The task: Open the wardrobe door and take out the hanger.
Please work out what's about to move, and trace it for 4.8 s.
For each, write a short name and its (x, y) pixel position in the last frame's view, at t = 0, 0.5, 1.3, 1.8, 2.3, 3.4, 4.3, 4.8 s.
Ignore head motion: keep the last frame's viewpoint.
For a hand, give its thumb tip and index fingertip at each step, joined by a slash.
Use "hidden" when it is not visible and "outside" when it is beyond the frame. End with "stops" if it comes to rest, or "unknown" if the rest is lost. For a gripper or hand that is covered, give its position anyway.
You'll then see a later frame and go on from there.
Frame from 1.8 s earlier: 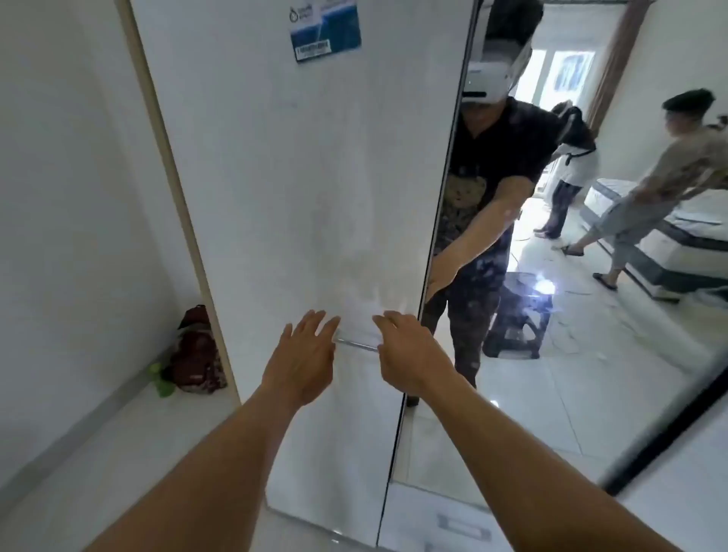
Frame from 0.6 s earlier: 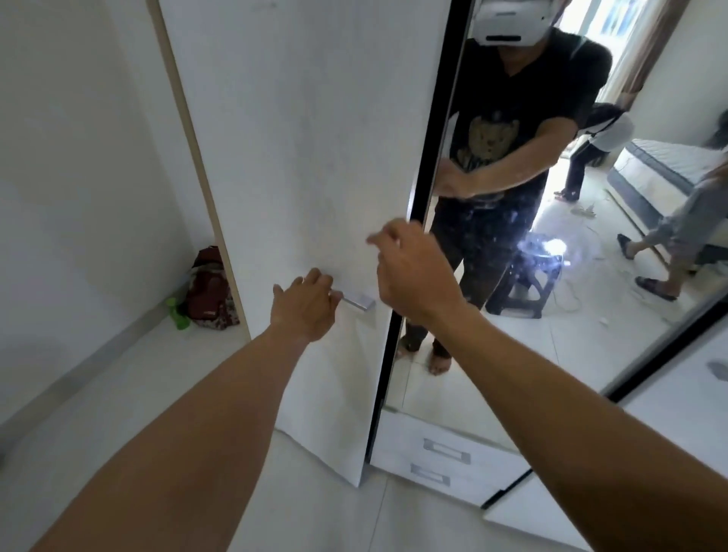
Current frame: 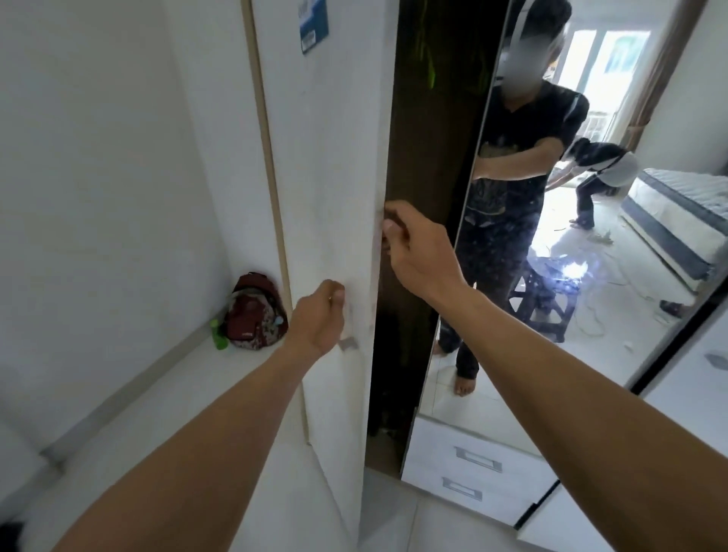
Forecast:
white wardrobe door: (330, 233) (240, 226) (173, 174) (163, 173) (138, 156) (255, 153) stops
mirrored wardrobe door: (580, 222) (580, 222) (580, 222) (580, 222) (580, 222) (617, 165) (619, 193) outside
left hand: (337, 289)/(342, 293) (208, 164)/(211, 147) (14, 152)/(13, 140) (16, 167)/outside (43, 173)/(39, 106) (456, 181)/(475, 171) (501, 217)/(493, 216) outside
right hand: (387, 219)/(378, 211) (256, 231)/(244, 203) (151, 184)/(124, 113) (149, 180)/(111, 118) (191, 178)/(161, 128) (490, 135)/(479, 77) (512, 145)/(513, 116) outside

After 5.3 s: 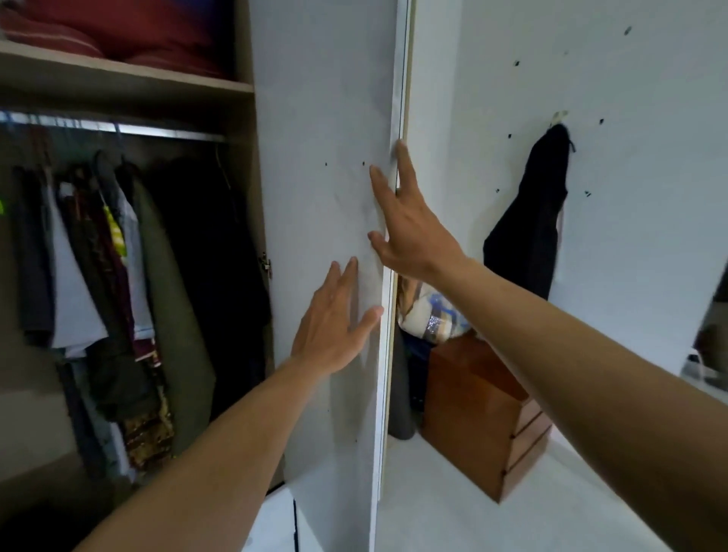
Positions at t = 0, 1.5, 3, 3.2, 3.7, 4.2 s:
mirrored wardrobe door: (330, 273) (352, 200) stops
left hand: (381, 303)/(352, 257) (170, 258)/(167, 223) outside outside outside outside
right hand: (370, 234)/(374, 160) (215, 218)/(208, 188) outside outside outside outside

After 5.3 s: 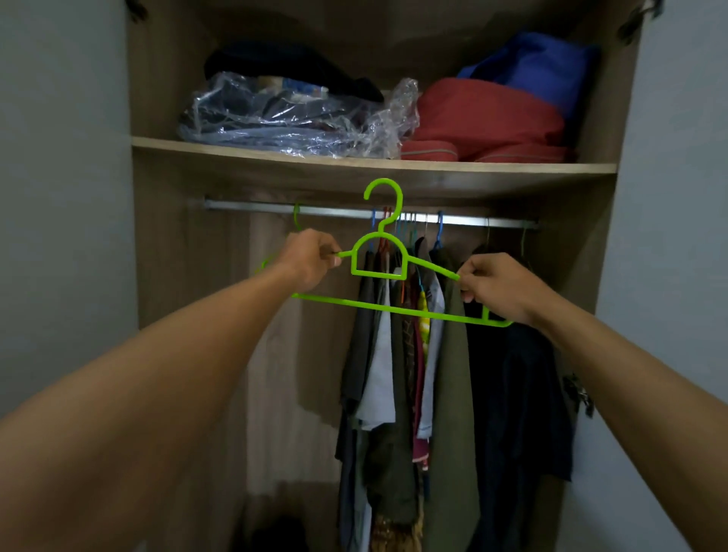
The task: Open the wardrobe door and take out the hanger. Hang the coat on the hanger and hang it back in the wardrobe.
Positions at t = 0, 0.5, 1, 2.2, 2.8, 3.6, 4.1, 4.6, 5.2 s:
green plastic hanger: (380, 259) (307, 333) hidden hidden hidden hidden hidden hidden hidden
left hand: (337, 262)/(337, 258) (228, 335)/(230, 332) unknown
right hand: (460, 275)/(460, 290) (390, 346)/(396, 362) outside unknown

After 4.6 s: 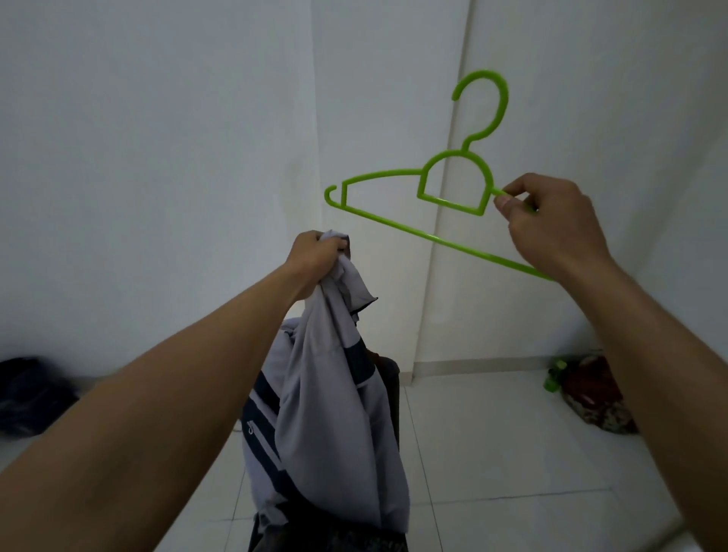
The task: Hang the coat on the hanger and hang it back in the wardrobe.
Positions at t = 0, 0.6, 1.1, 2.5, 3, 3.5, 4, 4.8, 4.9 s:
green plastic hanger: (455, 186) (499, 161) (554, 35) outside outside outside hidden (103, 165) (106, 141)
grey and navy jacket: (330, 404) (339, 370) (311, 319) hidden hidden hidden hidden hidden hidden
left hand: (342, 246)/(344, 249) (349, 172)/(355, 175) (327, 31)/(318, 56) outside outside unknown
right hand: (498, 192)/(497, 198) (544, 173)/(543, 183) (612, 45)/(606, 64) outside outside (177, 274)/(275, 227) outside/(374, 51) outside outside

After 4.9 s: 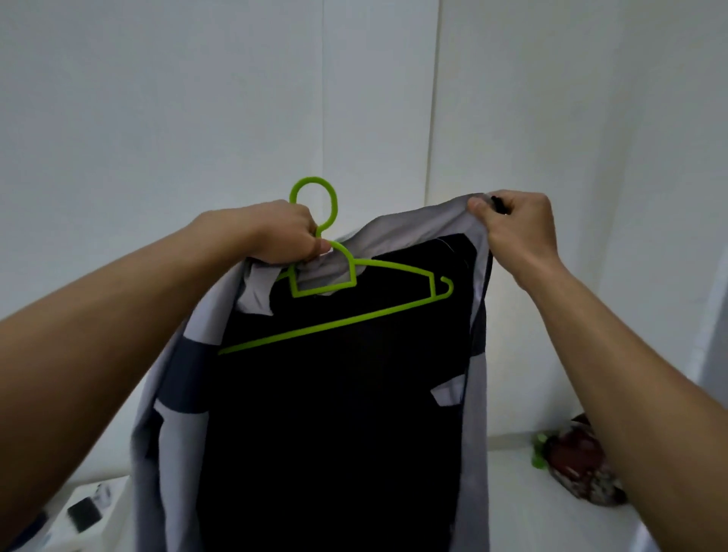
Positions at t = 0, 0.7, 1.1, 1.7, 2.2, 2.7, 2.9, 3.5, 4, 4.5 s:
green plastic hanger: (323, 271) (355, 257) (361, 263) (385, 269) (403, 256) (402, 246) (410, 241) (406, 236) (427, 234) (421, 241)
grey and navy jacket: (324, 393) (347, 392) (353, 404) (385, 408) (407, 399) (411, 391) (411, 395) (413, 397) (420, 393) (419, 381)
left hand: (333, 243)/(304, 254) (361, 227)/(334, 235) (369, 238)/(340, 254) (343, 262)/(357, 216) (372, 274)/(361, 241) (364, 253)/(359, 267) (394, 243)/(375, 271) (350, 236)/(354, 254) (384, 296)/(357, 260) (354, 220)/(350, 236)
right hand: (470, 199)/(482, 226) (434, 213)/(436, 229) (450, 258)/(447, 237) (435, 279)/(461, 299) (454, 260)/(483, 279) (453, 248)/(478, 271) (455, 258)/(485, 279) (449, 263)/(459, 270) (448, 245)/(460, 263) (456, 245)/(454, 256)

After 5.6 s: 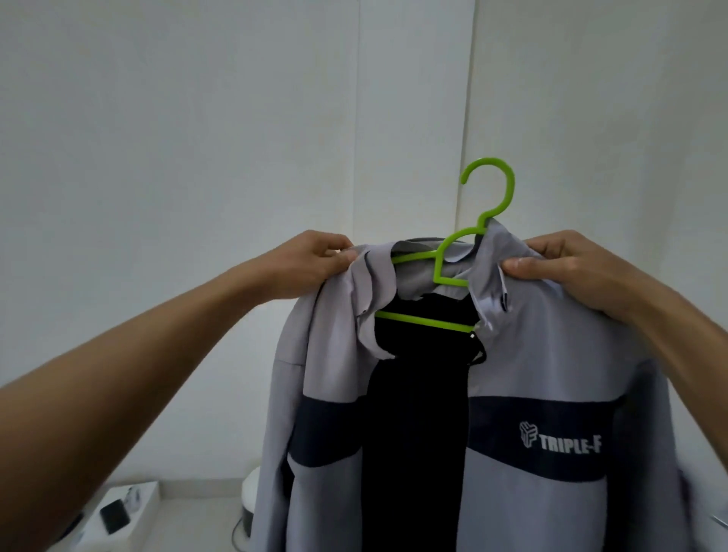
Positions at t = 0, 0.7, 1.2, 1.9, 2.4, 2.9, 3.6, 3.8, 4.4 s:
green plastic hanger: (464, 259) (452, 264) (435, 244) (413, 239) (431, 262) (457, 272) (467, 275) (487, 278) (615, 279)
grey and navy jacket: (449, 410) (456, 421) (421, 432) (410, 421) (449, 439) (439, 446) (462, 469) (469, 477) (564, 513)
left hand: (358, 255)/(361, 273) (372, 273)/(385, 277) (398, 252)/(367, 257) (381, 243)/(357, 252) (393, 268)/(375, 279) (418, 272)/(391, 279) (378, 279)/(366, 290) (401, 281)/(394, 290) (506, 289)/(489, 302)
right hand: (503, 266)/(493, 277) (488, 265)/(492, 280) (448, 268)/(490, 269) (465, 241)/(509, 266) (477, 273)/(515, 291) (514, 290)/(561, 312) (552, 303)/(568, 320) (596, 326)/(645, 350) outside

